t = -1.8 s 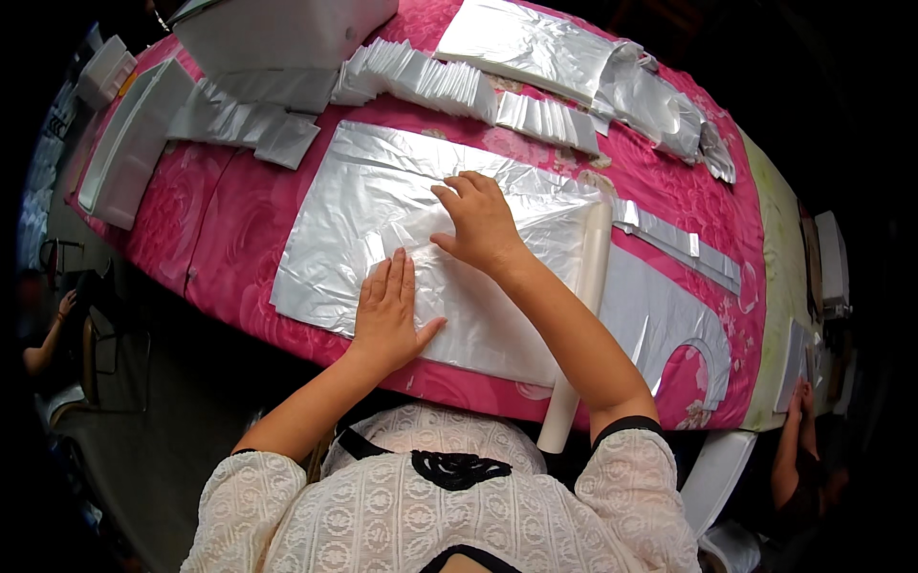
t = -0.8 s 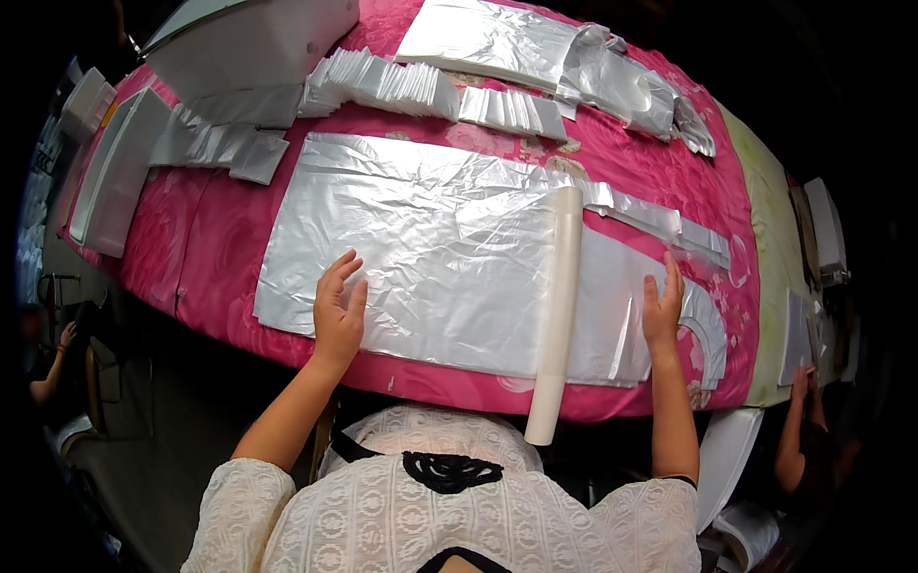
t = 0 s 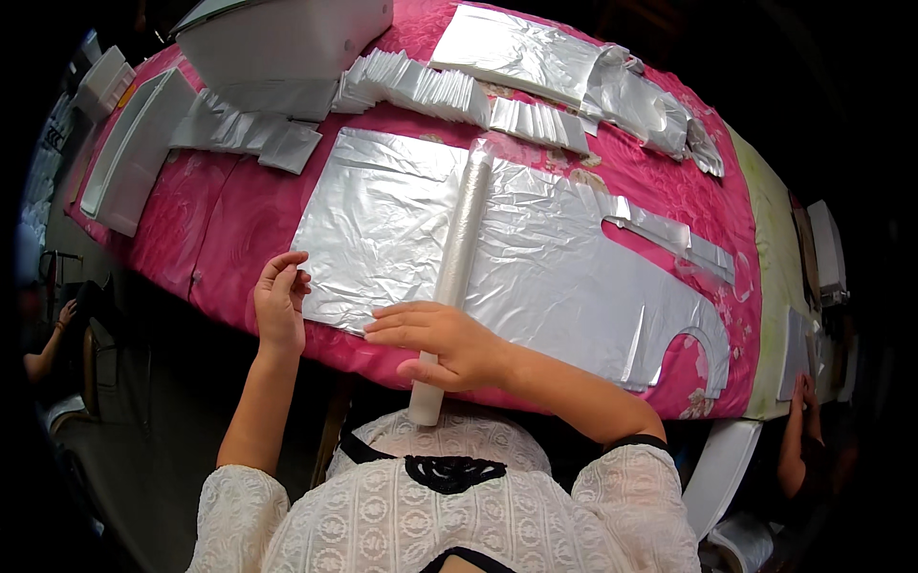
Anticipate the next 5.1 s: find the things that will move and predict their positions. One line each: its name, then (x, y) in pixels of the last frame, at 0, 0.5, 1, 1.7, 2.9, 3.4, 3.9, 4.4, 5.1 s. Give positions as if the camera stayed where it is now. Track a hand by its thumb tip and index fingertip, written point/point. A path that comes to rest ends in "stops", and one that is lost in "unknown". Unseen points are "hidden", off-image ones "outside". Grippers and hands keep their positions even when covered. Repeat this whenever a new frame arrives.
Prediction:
white plastic tube: (452, 284) (360, 264) (336, 259) (460, 260) (435, 331) (382, 367) (501, 287) (510, 289) (513, 294)
thin translucent plastic apron: (423, 244) (364, 232) (353, 226) (469, 221) (466, 296) (565, 266) (502, 266) (509, 269) (506, 282)
left hand: (291, 266)/(296, 254) (316, 329)/(310, 310) (332, 385)/(333, 351) (451, 378)/(444, 366) (406, 389)/(402, 383) (316, 411)/(330, 386) (469, 364)/(495, 322) (477, 389)/(509, 330) (459, 422)/(491, 386)
right hand: (397, 376)/(372, 340) (346, 284)/(331, 248) (323, 231)/(363, 195) (451, 220)/(455, 210) (524, 235)/(526, 243) (648, 216)/(646, 223) (540, 192)/(543, 193) (523, 308)/(531, 274) (537, 310)/(538, 275)

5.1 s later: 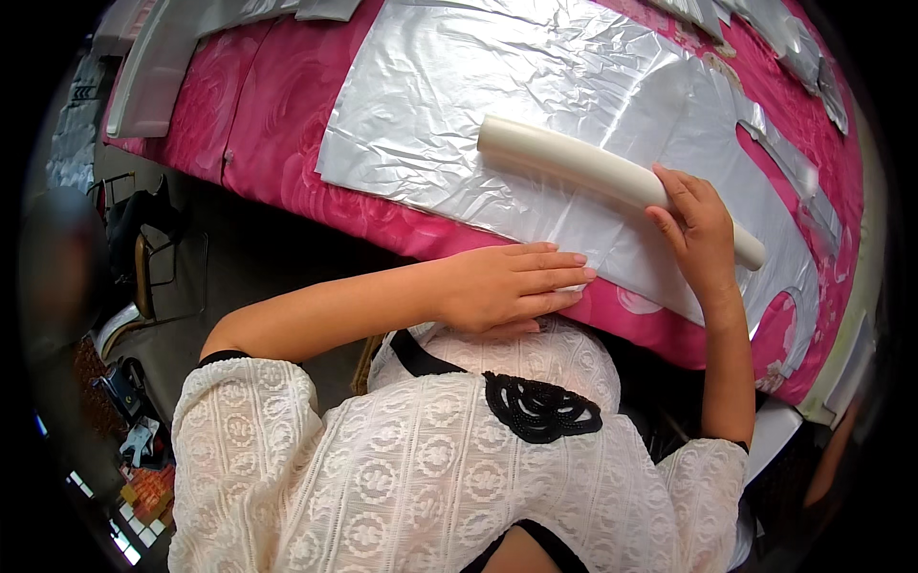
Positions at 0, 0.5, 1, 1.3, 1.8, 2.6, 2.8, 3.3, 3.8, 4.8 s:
white plastic tube: (624, 182) (631, 182) (629, 185) (632, 183) (706, 111) (648, 77) stops
thin translucent plastic apron: (617, 165) (615, 174) (615, 174) (620, 161) (613, 165) (597, 168) (600, 172) (600, 191) (596, 200) (610, 143)
left hand: (532, 333)/(580, 296) (398, 377)/(408, 358) (379, 309)/(379, 306) (546, 288)/(582, 240) (552, 312)/(605, 260) (527, 309)/(562, 295) (526, 313)/(555, 302) (538, 309)/(554, 301) (554, 231)/(594, 194) (602, 250)/(607, 166)
right hand: (651, 211)/(659, 166) (650, 210)/(659, 167) (643, 211)/(654, 169) (641, 207)/(651, 165) (696, 123)/(710, 102) (643, 144)/(640, 100) (625, 224)/(600, 185) (618, 242)/(599, 206) (614, 229)/(607, 201) (625, 183)/(629, 186)

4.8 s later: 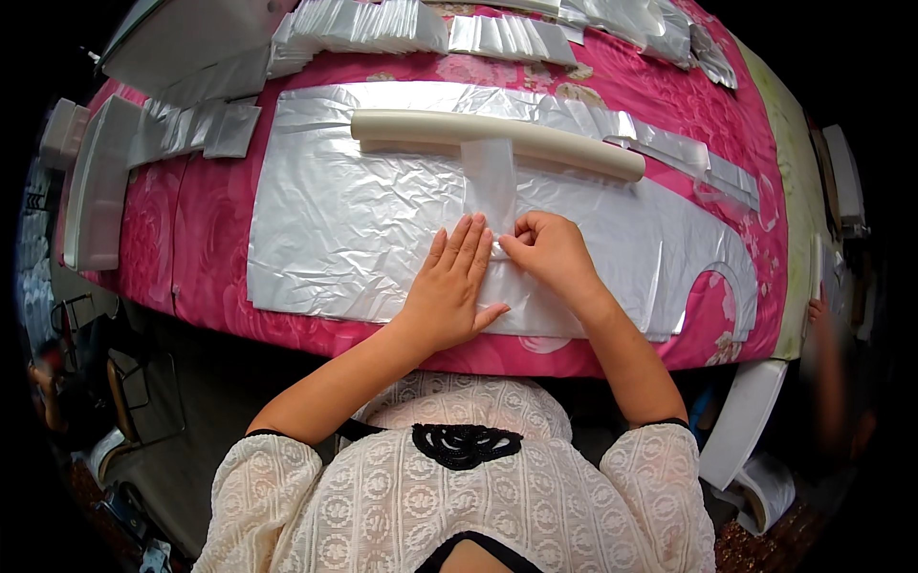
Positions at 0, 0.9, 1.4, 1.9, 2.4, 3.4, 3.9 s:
thin translucent plastic apron: (489, 205) (488, 205) (484, 277) (472, 234) (484, 234) (475, 236) hidden
left hand: (502, 305)/(484, 231) (465, 261)/(468, 252) (452, 327)/(475, 292) (453, 256)/(427, 204) (476, 261)/(472, 201) (439, 299)/(435, 258) (363, 361)/(370, 363)
right hand: (505, 240)/(513, 240) (523, 233)/(499, 209) (508, 293)/(491, 283) (497, 241)/(503, 245) (498, 239)/(507, 251) (486, 248)/(494, 221) (333, 357)/(337, 299)

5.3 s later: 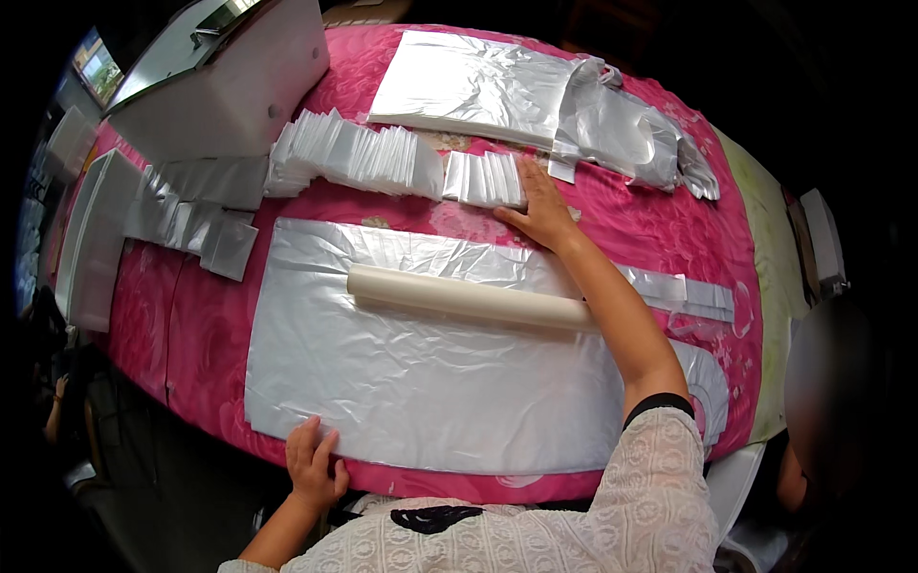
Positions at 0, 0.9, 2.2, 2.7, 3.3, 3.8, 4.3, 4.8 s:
white plastic tube: (488, 301) (488, 301) (488, 301) (488, 301) (488, 301) (488, 301) (488, 301) (508, 318)
short row of folded plastic aprons: (489, 180) (472, 178) (453, 168) (424, 164) (437, 173) (431, 168) (437, 161) (445, 157)
left hand: (338, 463)/(332, 435) (343, 464)/(338, 437) (422, 216)/(423, 175) (417, 201)/(414, 133) (434, 221)/(432, 150) (411, 213)/(402, 150) (331, 291)/(311, 231) (415, 392)/(410, 334)
right hand: (494, 213)/(519, 157) (463, 175)/(505, 159) (467, 181)/(476, 172) (416, 196)/(444, 151) (427, 218)/(465, 151) (426, 212)/(474, 148) (433, 205)/(477, 148) (549, 363)/(565, 330)

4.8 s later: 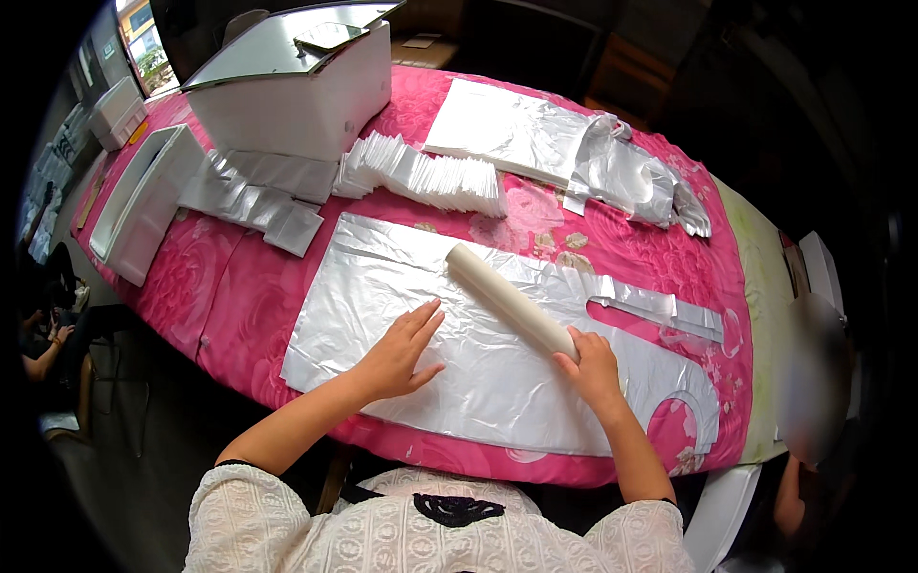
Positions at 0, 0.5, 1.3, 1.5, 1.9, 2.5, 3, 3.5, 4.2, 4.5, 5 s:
white plastic tube: (525, 314) (529, 380) (537, 384) (537, 384) (539, 386) (558, 394) stops
thin translucent plastic apron: (488, 351) (488, 351) (544, 374) (507, 366) (456, 353) (499, 359) (498, 354) (494, 343) (459, 343) (454, 340) (449, 341)
left hand: (441, 368)/(446, 313) (532, 417)/(543, 367) (552, 406)/(547, 382) (503, 389)/(502, 390) (368, 332)/(372, 336) (487, 363)/(512, 339) (531, 402)/(543, 359) (532, 407)/(542, 365) (396, 374)/(401, 352) (403, 343)/(370, 294) (384, 318)/(349, 277)
right hand: (555, 359)/(570, 333) (613, 383)/(626, 357) (552, 418)/(561, 407) (499, 455)/(512, 436) (508, 475)/(525, 474) (528, 483)/(538, 483) (561, 396)/(557, 408) (548, 236)/(559, 221) (378, 350)/(386, 280) (383, 351)/(395, 278) (467, 343)/(483, 255)

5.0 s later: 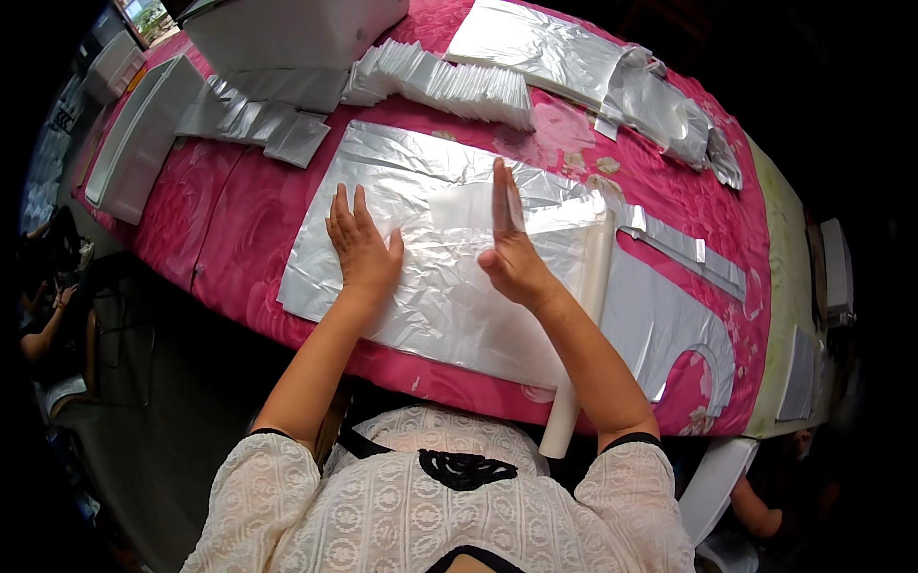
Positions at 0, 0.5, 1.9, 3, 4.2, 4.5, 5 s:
white plastic tube: (585, 329) (585, 329) (334, 264) (494, 279) (449, 346) (389, 388) (509, 300)
thin translucent plastic apron: (466, 261) (474, 265) (355, 216) (513, 217) (513, 282) (577, 278) (514, 282)
left hand: (395, 233)/(357, 187) (358, 232)/(321, 194) (335, 392)/(337, 345) (456, 354)/(462, 358) (381, 423)/(386, 415) (325, 431)/(340, 415) (483, 368)/(504, 332)
right hand: (490, 260)/(511, 164) (738, 286)/(725, 265) (319, 243)/(361, 199) (458, 298)/(470, 265) (603, 226)/(603, 236) (656, 231)/(653, 236) (570, 212)/(568, 215)

